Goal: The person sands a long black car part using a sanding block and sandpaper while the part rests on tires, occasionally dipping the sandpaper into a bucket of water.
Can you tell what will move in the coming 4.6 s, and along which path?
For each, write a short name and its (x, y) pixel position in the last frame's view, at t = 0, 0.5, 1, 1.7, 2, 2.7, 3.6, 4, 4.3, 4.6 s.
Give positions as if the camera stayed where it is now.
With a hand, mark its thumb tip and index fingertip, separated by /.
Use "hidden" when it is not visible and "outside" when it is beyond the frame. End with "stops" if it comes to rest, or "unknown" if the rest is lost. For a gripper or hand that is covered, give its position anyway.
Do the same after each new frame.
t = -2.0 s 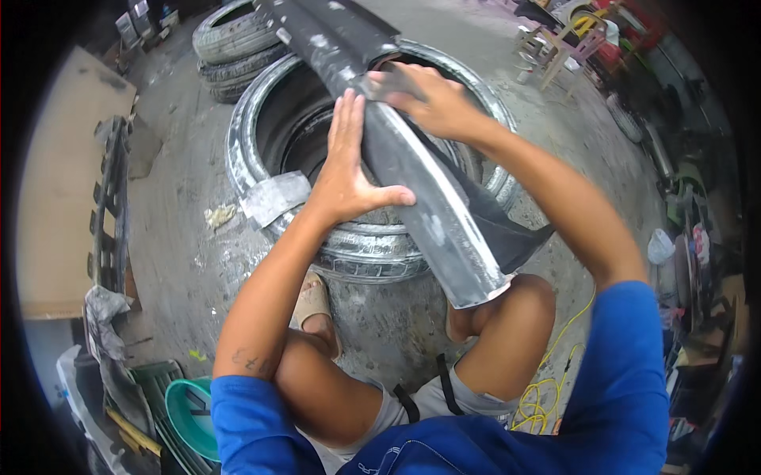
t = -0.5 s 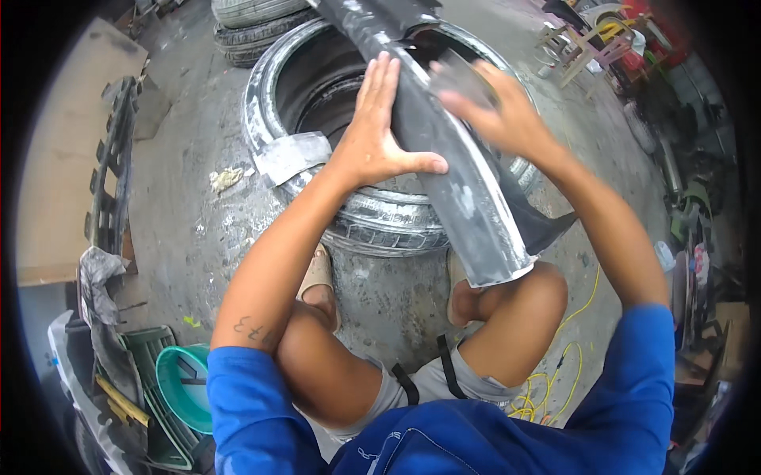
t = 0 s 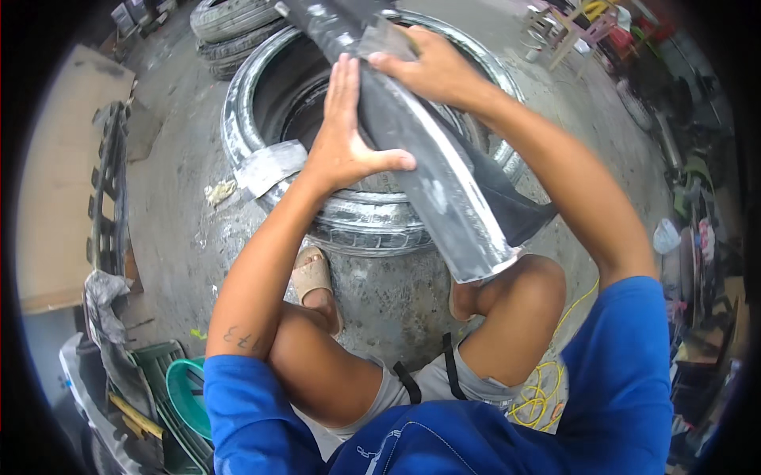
grey sandpaper sheet: (388, 42) (372, 46) (448, 99) (524, 113) (535, 111) (518, 104) (488, 155) (470, 219) (440, 178) (431, 126)
wooden sanding block: (402, 43) (385, 47) (464, 104) (536, 128) (546, 127) (531, 125) (505, 159) (493, 223) (464, 182) (452, 132)
left hand: (412, 171)/(351, 60) (406, 172)/(343, 63) (414, 173)/(353, 60) (409, 149)/(397, 87) (455, 284)/(453, 186) (406, 140)/(391, 101) (374, 117)/(380, 85) (376, 114)/(382, 82) (381, 113)/(385, 81) (386, 113)/(394, 77)
right hand: (379, 66)/(380, 39) (373, 67)/(377, 33) (418, 111)/(413, 68) (515, 120)/(524, 81) (524, 123)/(533, 97) (512, 119)/(523, 93) (486, 167)/(478, 131) (464, 210)/(441, 187) (453, 195)/(419, 172) (437, 158)/(408, 130)

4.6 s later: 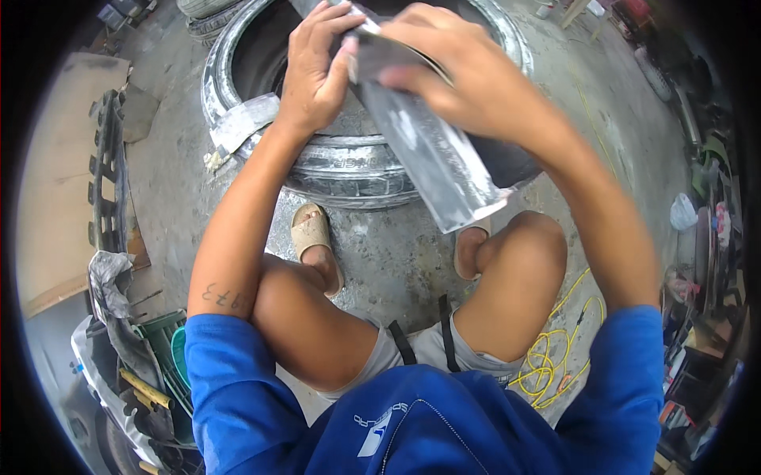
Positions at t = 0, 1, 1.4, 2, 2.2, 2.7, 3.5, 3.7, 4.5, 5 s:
grey sandpaper sheet: (390, 56) (435, 144) (433, 127) (455, 129) (449, 6) (515, 40) (525, 56) (541, 49) (553, 56) (552, 56)
wooden sanding block: (416, 59) (471, 144) (468, 127) (487, 132) hidden hidden hidden (562, 73) (551, 104) (551, 102)
left hand: (351, 53)/(358, 17) (336, 51)/(351, 19) (334, 54)/(350, 20) (346, 50)/(362, 19) (339, 62)/(351, 25) (449, 265)/(451, 166) (402, 120)/(391, 66) (400, 117)/(385, 67) stops
right hand: (402, 91)/(362, 63) (435, 138)/(395, 110) (424, 123)/(388, 88) (444, 152)/(410, 110) (437, 37)/outside (515, 73)/(515, 37) (515, 67)/(522, 43) (533, 56)/(523, 40) (570, 54)/(548, 48) (567, 54)/(548, 48)

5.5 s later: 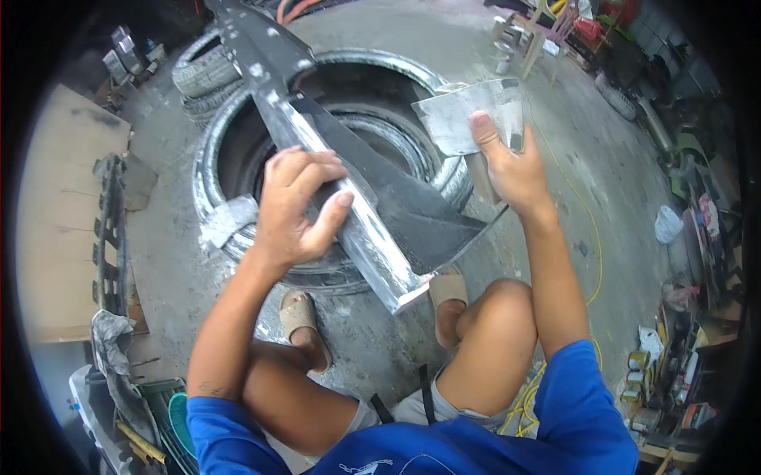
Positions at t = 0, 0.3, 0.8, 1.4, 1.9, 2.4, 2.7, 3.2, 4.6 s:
grey sandpaper sheet: (468, 116) (384, 120) (383, 130) (345, 91) (410, 128) (417, 127) (413, 129) (399, 128) (380, 158)
wooden sanding block: (482, 166) (417, 191) (417, 207) (414, 193) (423, 208) (426, 211) (428, 215) (421, 231) (446, 215)
left hand: (340, 200)/(337, 171) (328, 149)/(324, 125) (320, 153)/(315, 137) (314, 161)/(310, 144) (349, 186)/(374, 175) (345, 188)/(372, 174) (344, 176)/(336, 116) (323, 145)/(325, 140) (316, 165)/(310, 152)
right hand: (471, 113)/(468, 111) (398, 106)/(377, 117) (415, 120)/(374, 147) (443, 106)/(375, 141) (426, 118)/(383, 138) (433, 121)/(385, 145) (433, 120)/(381, 143) (390, 154)/(358, 147) (454, 125)/(389, 138)

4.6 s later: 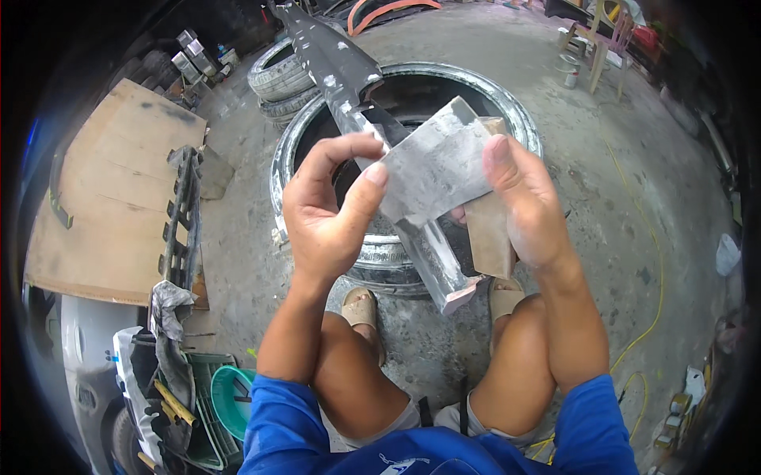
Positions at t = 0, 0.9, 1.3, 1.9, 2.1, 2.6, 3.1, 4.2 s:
grey sandpaper sheet: (434, 166) (406, 189) (423, 187) (424, 182) (422, 180) (426, 178) (424, 190) (414, 204)
wooden sanding block: (490, 220) (463, 227) (468, 228) (470, 227) (468, 225) (467, 226) (465, 238) (426, 205)
left hand: (379, 170)/(375, 158) (389, 161)/(394, 156) (410, 169)/(408, 143) (410, 166)/(409, 135) (404, 164)/(404, 134) (406, 166)/(405, 136) (397, 184)/(393, 149) (383, 194)/(316, 145)
right hand: (493, 138)/(443, 149) (439, 148)/(419, 147) (466, 148)/(429, 127) (468, 157)/(431, 139) (468, 153)/(431, 138) (463, 166)/(425, 140) (467, 183)/(419, 158) (435, 258)/(411, 159)

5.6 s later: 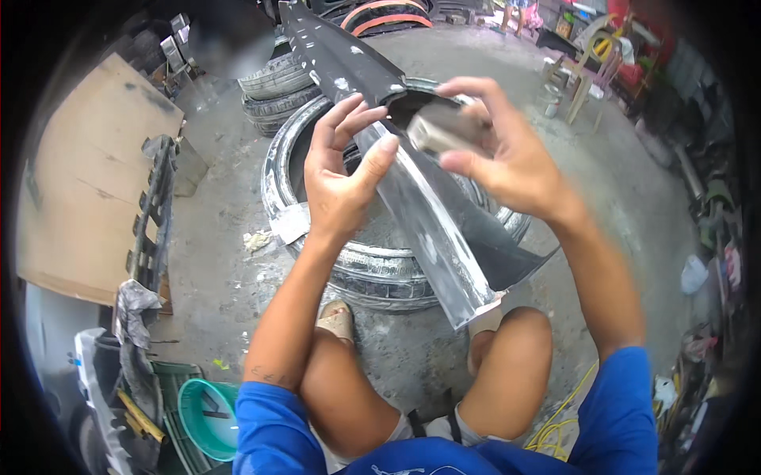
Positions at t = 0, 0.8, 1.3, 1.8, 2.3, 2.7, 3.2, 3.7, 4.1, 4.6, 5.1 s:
grey sandpaper sheet: (442, 133) (397, 133) (405, 153) (435, 190) (456, 205) (456, 215) (451, 194) (414, 158) (431, 188) (389, 142) (388, 140)
wooden sanding block: (454, 138) (411, 136) (417, 157) (446, 195) (469, 213) (466, 220) (469, 199) (427, 160) (445, 189) (399, 142) (398, 141)
left hand: (392, 144)/(367, 108) (396, 171)/(380, 134) (392, 172)/(376, 134) (388, 174)/(372, 133) (390, 170)/(378, 132) (390, 171)/(376, 131) (391, 172)/(379, 131) (392, 173)/(378, 131) (411, 218)/(370, 131) (410, 226)/(373, 133) (404, 228)/(365, 135)
right hand: (439, 163)/(427, 111) (416, 148)/(397, 127) (424, 161)/(404, 144) (447, 195)/(422, 176) (464, 211)/(437, 193) (468, 216)/(439, 197) (456, 211)/(439, 190) (418, 182)/(406, 158) (431, 202)/(415, 175) (392, 165)/(385, 140) (387, 160)/(381, 135)

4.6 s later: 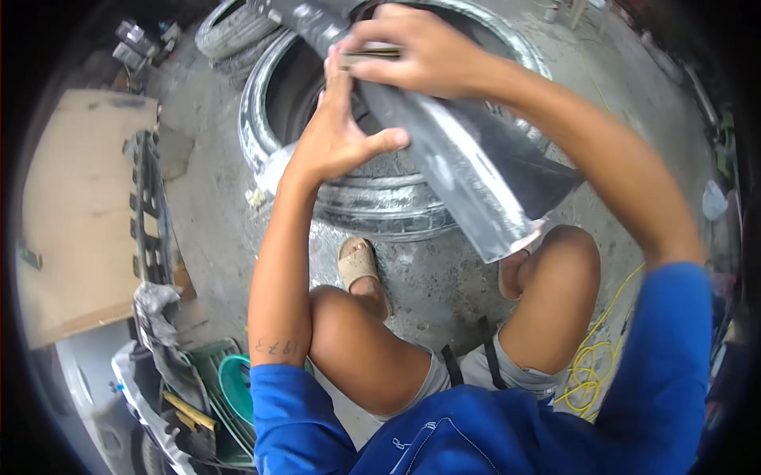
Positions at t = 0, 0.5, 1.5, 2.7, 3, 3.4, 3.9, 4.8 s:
grey sandpaper sheet: (366, 56) (364, 53) (529, 64) (573, 81) (573, 85) (577, 87) (578, 88) (537, 84)
wooden sanding block: (378, 53) (376, 52) (554, 83) (592, 98) (589, 100) (594, 103) (596, 103) (564, 99)
left hand: (412, 148)/(347, 53) (405, 151)/(338, 57) (460, 233)/(448, 127) (452, 204)/(435, 141) (436, 181)/(423, 133) (435, 187)/(428, 144) (439, 192)/(434, 149) (442, 193)/(440, 145)
right hand: (375, 81)/(360, 55) (367, 76)/(355, 51) (523, 81)/(541, 38) (539, 92)/(573, 35) (538, 97)/(574, 39) (538, 96)/(573, 37) (538, 98)/(569, 39) (535, 107)/(547, 58)

